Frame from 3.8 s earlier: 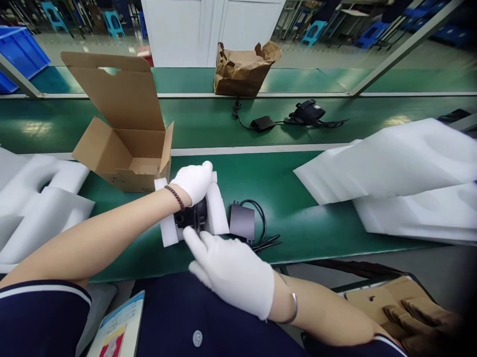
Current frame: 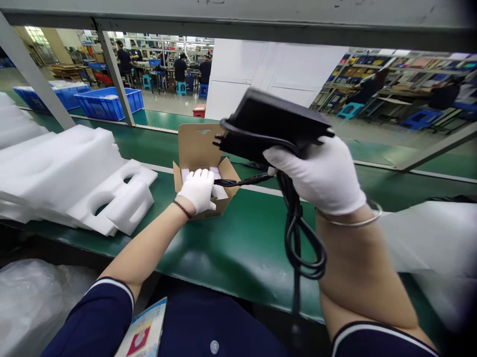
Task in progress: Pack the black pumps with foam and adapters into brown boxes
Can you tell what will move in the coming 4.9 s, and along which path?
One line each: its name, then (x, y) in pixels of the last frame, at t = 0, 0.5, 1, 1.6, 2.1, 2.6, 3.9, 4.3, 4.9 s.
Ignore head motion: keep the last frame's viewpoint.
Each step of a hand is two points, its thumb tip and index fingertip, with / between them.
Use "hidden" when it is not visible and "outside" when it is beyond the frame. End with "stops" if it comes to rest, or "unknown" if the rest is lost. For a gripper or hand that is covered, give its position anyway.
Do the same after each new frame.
brown cardboard box: (203, 183) (200, 182) (198, 182) (199, 193) (199, 193) (199, 193) (202, 184) (204, 182) (206, 189)
white foam end piece: (186, 178) (186, 196) (186, 196) (186, 196) (186, 196) (186, 196) hidden hidden hidden
black power adapter with cable: (274, 129) (201, 176) (199, 182) (203, 194) (196, 194) (196, 189) (196, 175) (199, 181) hidden
left hand: (213, 206)/(213, 183) (222, 204)/(211, 184) (227, 207)/(212, 192) (215, 193)/(228, 167) (194, 184)/(199, 189) (191, 183)/(198, 177) (204, 211)/(209, 188) (198, 207)/(208, 193) (194, 196)/(178, 178)
right hand: (259, 151)/(266, 135) (204, 169)/(202, 165) (195, 189)/(192, 185) (229, 201)/(236, 209) (207, 199)/(213, 201) (202, 203)/(211, 197) (199, 196)/(192, 182) (212, 169)/(207, 157) (220, 201)/(213, 179)

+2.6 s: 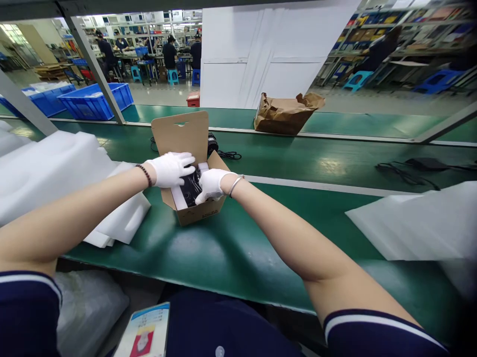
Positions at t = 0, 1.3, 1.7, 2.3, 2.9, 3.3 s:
brown cardboard box: (192, 193) (196, 184) (197, 183) (199, 193) stops
black power adapter with cable: (191, 188) (190, 173) (193, 180) hidden hidden hidden
left hand: (184, 183)/(192, 175) (201, 213)/(205, 187) (195, 208)/(204, 192) (187, 199)/(169, 180) (190, 215)/(187, 209) (199, 214)/(185, 208)
right hand: (198, 204)/(208, 196) (195, 197)/(186, 182) (207, 166)/(201, 151) (217, 202)/(208, 177) (205, 212)/(207, 209) (201, 220)/(200, 214)

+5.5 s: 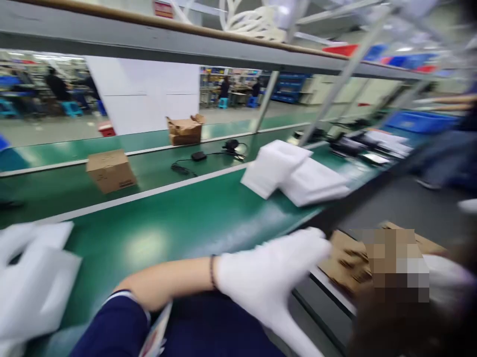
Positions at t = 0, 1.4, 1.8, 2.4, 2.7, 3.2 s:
brown cardboard box: hidden (184, 236) (180, 229) (179, 221) (155, 214) (145, 203)
left hand: outside/(334, 259) (159, 222)/(170, 222) (159, 235)/(164, 211) (174, 261)/(174, 228) (118, 242)/(119, 220) (159, 212)/(156, 196)

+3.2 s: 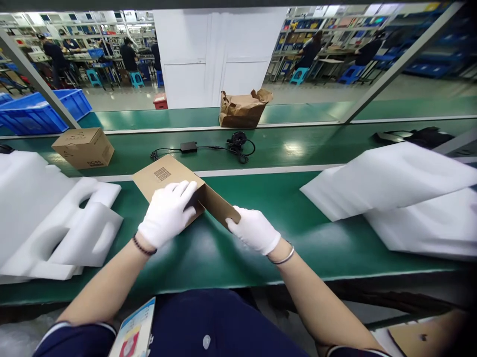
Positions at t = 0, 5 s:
brown cardboard box: (179, 190) (155, 188)
right hand: (230, 218)/(232, 221) (296, 254)/(295, 239)

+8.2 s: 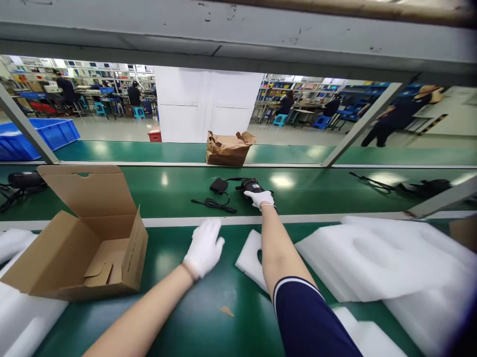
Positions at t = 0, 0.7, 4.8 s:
black pump: (252, 188) (259, 145) hidden
black power adapter with cable: (218, 185) (215, 229) (187, 315)
left hand: (220, 241)/(219, 223) (203, 215)/(209, 213) unknown
right hand: (244, 192)/(264, 194) (272, 149)/(250, 154) outside

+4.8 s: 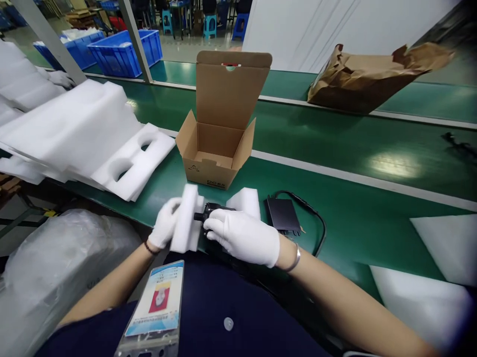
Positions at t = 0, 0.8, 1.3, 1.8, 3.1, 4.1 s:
black pump: (211, 214) (216, 213) (225, 220) (227, 229) (222, 222) (213, 218)
white foam end piece: (246, 205) (246, 205) (246, 205) (257, 231) (251, 226) (240, 218)
white foam end piece: hidden hidden (204, 209) (204, 212) (198, 212) (192, 211)
right hand: (209, 233)/(210, 233) (209, 232)/(213, 232) (291, 287)/(287, 257) (333, 180)/(287, 203) (275, 226)/(283, 233) (240, 215)/(240, 200)

